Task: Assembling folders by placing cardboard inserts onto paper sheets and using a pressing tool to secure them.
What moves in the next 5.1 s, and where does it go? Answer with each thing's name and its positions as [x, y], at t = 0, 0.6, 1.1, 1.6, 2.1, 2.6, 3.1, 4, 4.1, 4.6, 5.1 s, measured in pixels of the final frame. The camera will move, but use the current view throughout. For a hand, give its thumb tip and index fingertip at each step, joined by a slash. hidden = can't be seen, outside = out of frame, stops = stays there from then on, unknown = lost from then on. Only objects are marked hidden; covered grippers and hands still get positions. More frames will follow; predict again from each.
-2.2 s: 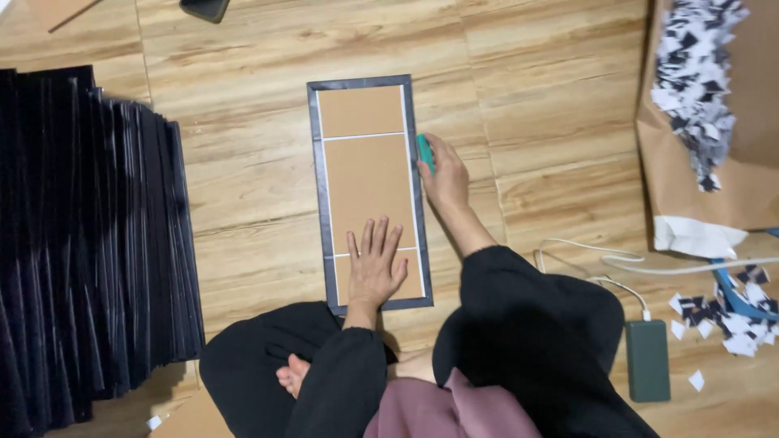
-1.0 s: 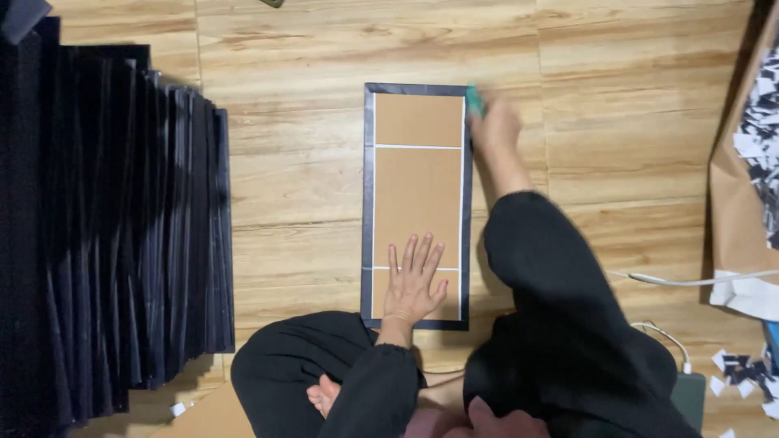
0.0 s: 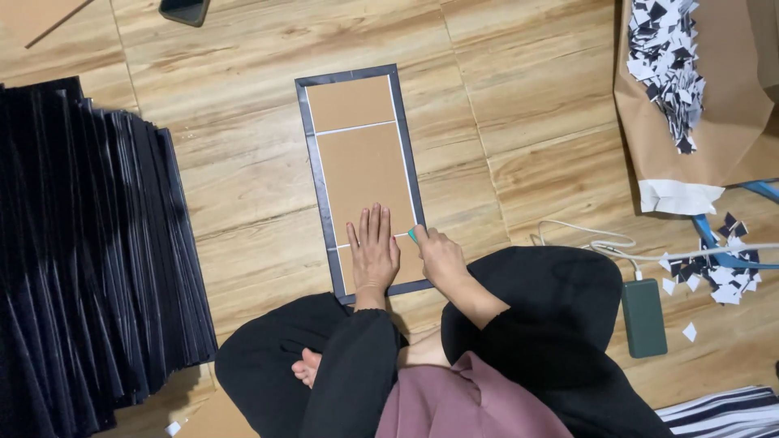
black-edged folder with brown cardboard inserts: [364, 185] [364, 185] [364, 185] [364, 185] [364, 185] [364, 185] [364, 185] [374, 176] [376, 174] [374, 178] [359, 221]
teal pressing tool: [414, 236] [415, 235] [405, 222] [379, 47] [383, 142] [424, 285] [435, 343] [509, 306] stops
left hand: [393, 240]/[386, 209] [392, 239]/[386, 209] [392, 235]/[385, 204] [391, 233]/[381, 200] [387, 224]/[382, 195] [389, 235]/[385, 208] [382, 273]/[357, 231] [364, 259]/[335, 256] [364, 257]/[353, 256] [389, 268]/[375, 268] [271, 286]/[258, 278]
right hand: [423, 255]/[421, 237] [421, 254]/[419, 235] [424, 252]/[419, 231] [404, 75]/[394, 48] [413, 174]/[406, 154] [436, 267]/[421, 250] [434, 282]/[425, 272] [445, 245]/[458, 243] [443, 245]/[459, 237] [416, 272]/[418, 258] [491, 193]/[473, 197]

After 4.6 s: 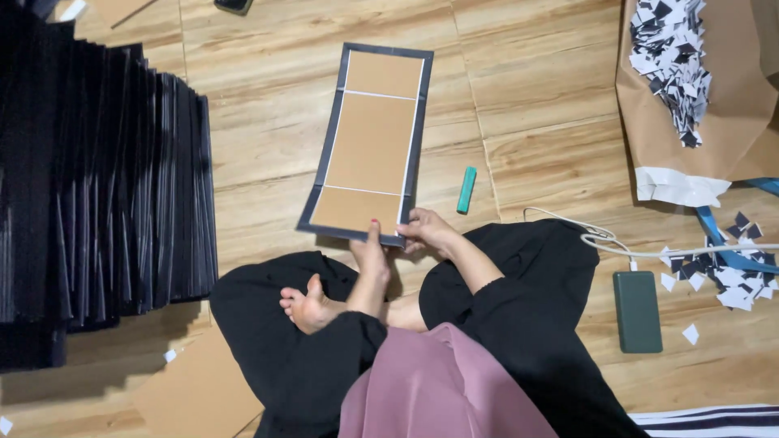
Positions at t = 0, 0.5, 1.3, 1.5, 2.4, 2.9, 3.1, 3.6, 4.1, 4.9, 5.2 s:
black-edged folder with brown cardboard inserts: [371, 142] [355, 182] [372, 188] [369, 203] [358, 186] [342, 134] [339, 122] [324, 164] [324, 172] stops
teal pressing tool: [466, 190] [466, 190] [466, 190] [466, 190] [466, 190] [466, 190] [466, 190] [451, 210] [360, 111] [357, 128] [352, 138]
left hand: [374, 219]/[363, 223] [270, 221]/[261, 214] [254, 220]/[243, 214] [250, 236]/[244, 234] [211, 206]/[203, 216] [183, 104]/[159, 74] [187, 28]/[160, 18] [389, 189]/[388, 160] [381, 197]/[380, 172] [389, 201]/[357, 154] [388, 205]/[357, 155]
right hand: [398, 229]/[403, 221] [473, 167]/[462, 178] [463, 177]/[474, 167] [467, 167]/[481, 175] [493, 146]/[502, 160] [487, 134]/[495, 104] [464, 179]/[483, 165] [464, 239]/[479, 216] [381, 153]/[380, 134] [376, 162]/[377, 152] [372, 168]/[372, 161]

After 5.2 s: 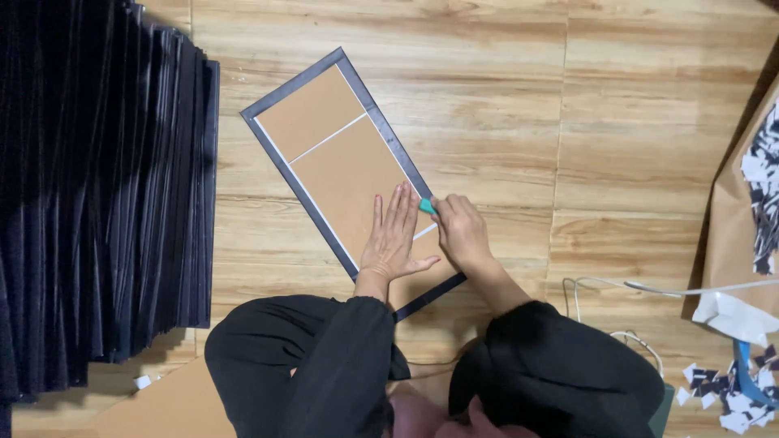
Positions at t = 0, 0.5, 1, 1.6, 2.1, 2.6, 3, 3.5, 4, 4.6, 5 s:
black-edged folder with brown cardboard inserts: [355, 184] [355, 184] [355, 184] [355, 184] [355, 184] [386, 191] [393, 184] [392, 183] [400, 192] [400, 200] [397, 195]
teal pressing tool: [428, 208] [345, 75] [399, 157] [377, 108] [504, 260] [564, 277] stops
left hand: [436, 258]/[415, 193] [429, 256]/[419, 195] [441, 262]/[424, 201] [426, 225]/[430, 192] [449, 270]/[424, 210] [385, 264]/[362, 253] [383, 268]/[364, 251] [381, 254]/[371, 250] [378, 264]/[373, 259] [397, 286]/[351, 277] [492, 305]/[515, 272]
right hand: [431, 215]/[433, 205] [362, 78]/[357, 76] [401, 169]/[406, 157] [380, 118]/[388, 109] [499, 272]/[510, 254] [525, 263]/[531, 259] [494, 270]/[504, 260] [491, 277]/[491, 273] [494, 280]/[496, 272] [490, 274]/[507, 254] [542, 255]/[562, 240]

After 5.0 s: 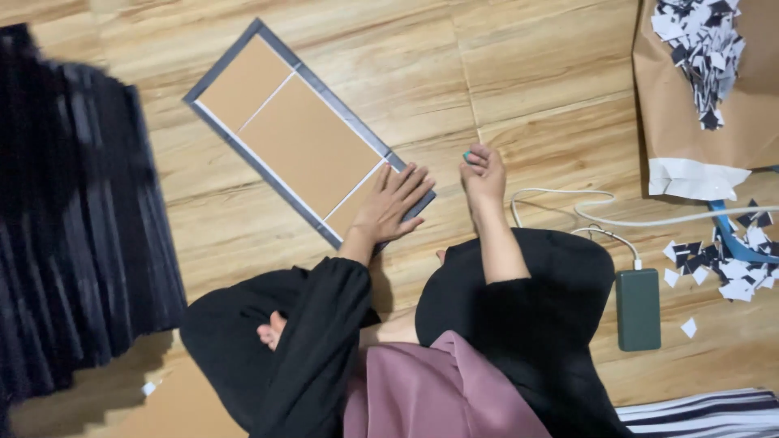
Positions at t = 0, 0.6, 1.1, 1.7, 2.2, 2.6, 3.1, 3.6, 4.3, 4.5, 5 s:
left hand: [422, 217]/[432, 180] [419, 205]/[424, 178] [414, 201]/[420, 185] [415, 211]/[426, 186] [414, 213]/[429, 186] [415, 208]/[427, 190] [415, 205]/[424, 180] [411, 203]/[423, 181] [422, 198]/[419, 195] [423, 200]/[420, 199] [429, 203]/[419, 204]
right hand: [463, 164]/[476, 146] [460, 144]/[468, 129] [449, 160]/[448, 153] [436, 204]/[434, 190] [451, 185]/[449, 185] [457, 164]/[455, 156] [456, 176]/[449, 171] [433, 212]/[427, 198] [430, 214]/[436, 211] stops

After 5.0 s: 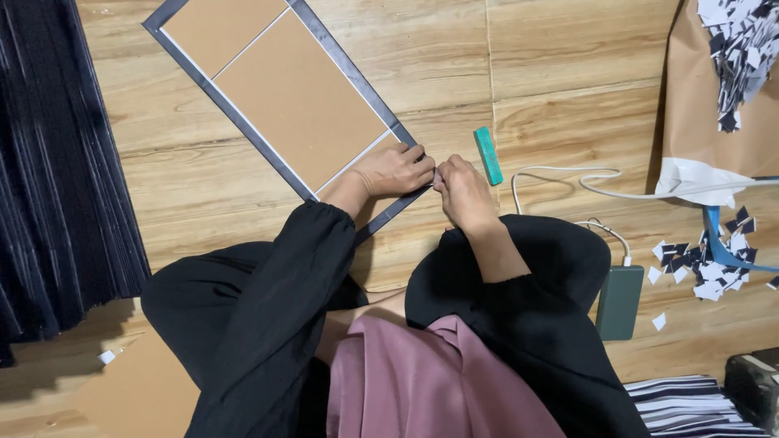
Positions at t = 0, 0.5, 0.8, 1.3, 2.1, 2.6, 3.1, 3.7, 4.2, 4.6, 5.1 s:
left hand: [433, 172]/[422, 170] [432, 169]/[425, 167] [432, 173]/[421, 172] [410, 160]/[425, 145] [416, 165]/[421, 155] [420, 164]/[420, 158] [422, 162]/[414, 160] [419, 161]/[421, 159] [429, 189]/[418, 165] [424, 186]/[421, 172] [424, 181]/[417, 172]
right hand: [435, 188]/[442, 188] [435, 187]/[442, 188] [438, 189]/[443, 188] [421, 182]/[434, 163] [430, 173]/[431, 173] [430, 179]/[431, 182] [457, 171]/[443, 165] [429, 180]/[426, 176] [467, 167]/[471, 143] [437, 195]/[441, 182] [436, 180]/[441, 178]

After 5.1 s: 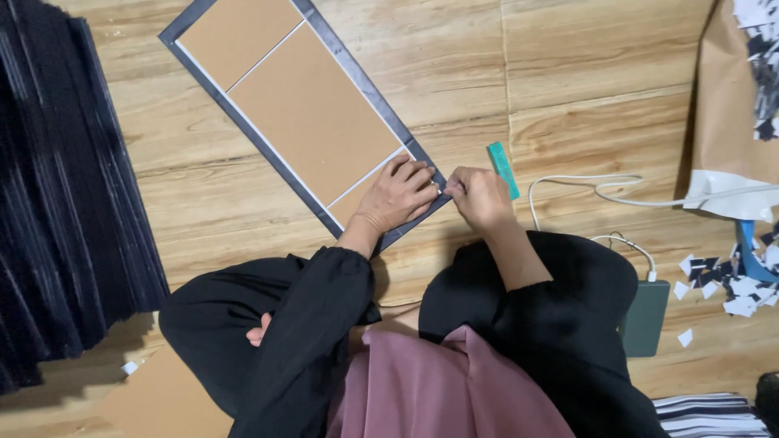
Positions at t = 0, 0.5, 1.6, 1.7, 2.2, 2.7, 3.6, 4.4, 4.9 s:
teal pressing tool: [504, 170] [504, 170] [445, 194] [451, 183] [432, 173] [437, 181] [450, 191] [375, 243] hidden
left hand: [437, 198]/[430, 187] [438, 199]/[424, 190] [435, 198]/[423, 186] [436, 201]/[422, 190] [434, 199]/[422, 188] [432, 198]/[416, 134] [397, 225]/[353, 157] [378, 191]/[348, 151] [373, 173]/[349, 147]
right hand: [449, 193]/[454, 192] [488, 159]/[517, 139] [444, 203]/[455, 198] [450, 191]/[460, 188] [431, 183]/[439, 173] [434, 193]/[444, 181] [445, 199]/[462, 189] [382, 248]/[382, 234] [364, 251]/[365, 245]

